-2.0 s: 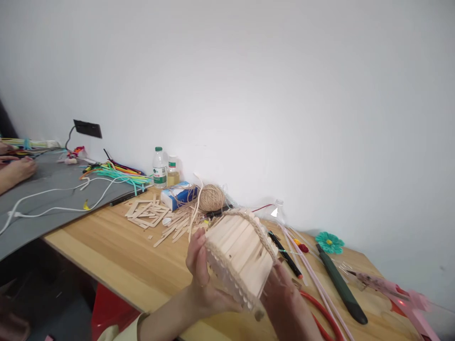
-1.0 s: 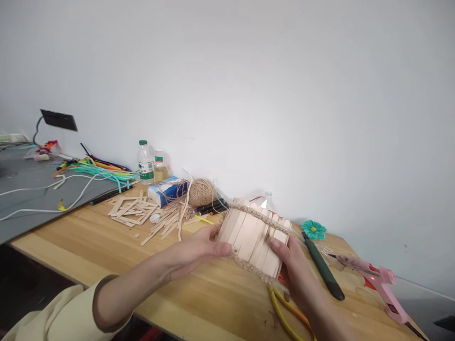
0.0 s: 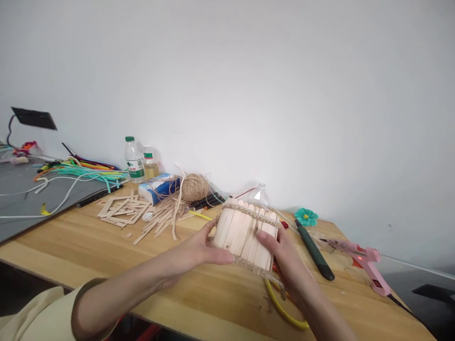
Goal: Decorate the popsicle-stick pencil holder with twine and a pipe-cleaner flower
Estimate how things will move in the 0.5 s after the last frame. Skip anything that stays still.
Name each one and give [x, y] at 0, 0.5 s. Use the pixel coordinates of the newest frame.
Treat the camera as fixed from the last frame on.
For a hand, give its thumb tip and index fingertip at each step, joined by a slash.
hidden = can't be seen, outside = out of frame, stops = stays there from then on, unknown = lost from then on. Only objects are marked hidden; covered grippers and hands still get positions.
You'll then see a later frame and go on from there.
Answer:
popsicle-stick pencil holder: [246, 237] [240, 248]
braided twine strip: [252, 212] [240, 232]
left hand: [238, 258]/[230, 220] [226, 237]/[219, 198]
right hand: [254, 225]/[254, 213] [237, 250]/[244, 210]

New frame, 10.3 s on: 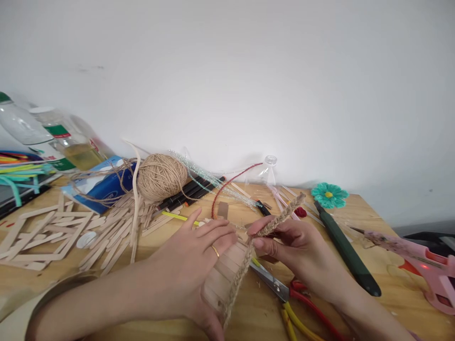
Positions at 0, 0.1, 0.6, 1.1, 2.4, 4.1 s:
popsicle-stick pencil holder: [224, 275] [225, 276] [221, 277] [220, 277] [220, 275] [224, 264]
braided twine strip: [250, 248] [250, 246] [249, 242] [249, 243] [241, 256] [241, 255]
left hand: outside/[243, 240] outside/[243, 240] outside/[240, 242] [219, 340]/[238, 242] [238, 320]/[241, 243] [243, 327]/[237, 240]
right hand: [249, 241]/[245, 239] [250, 238]/[247, 239] [250, 232]/[248, 236] [249, 238]/[245, 239] [262, 283]/[237, 269] [271, 250]/[258, 231]

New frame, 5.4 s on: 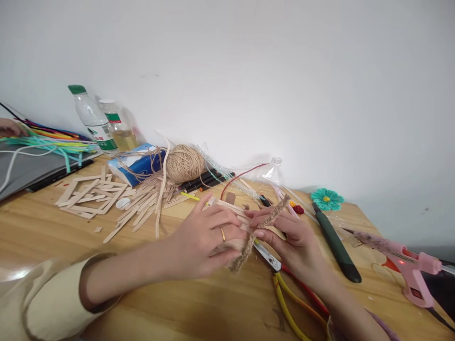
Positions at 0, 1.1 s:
left hand: [239, 249]/[244, 241] [230, 248]/[245, 240]

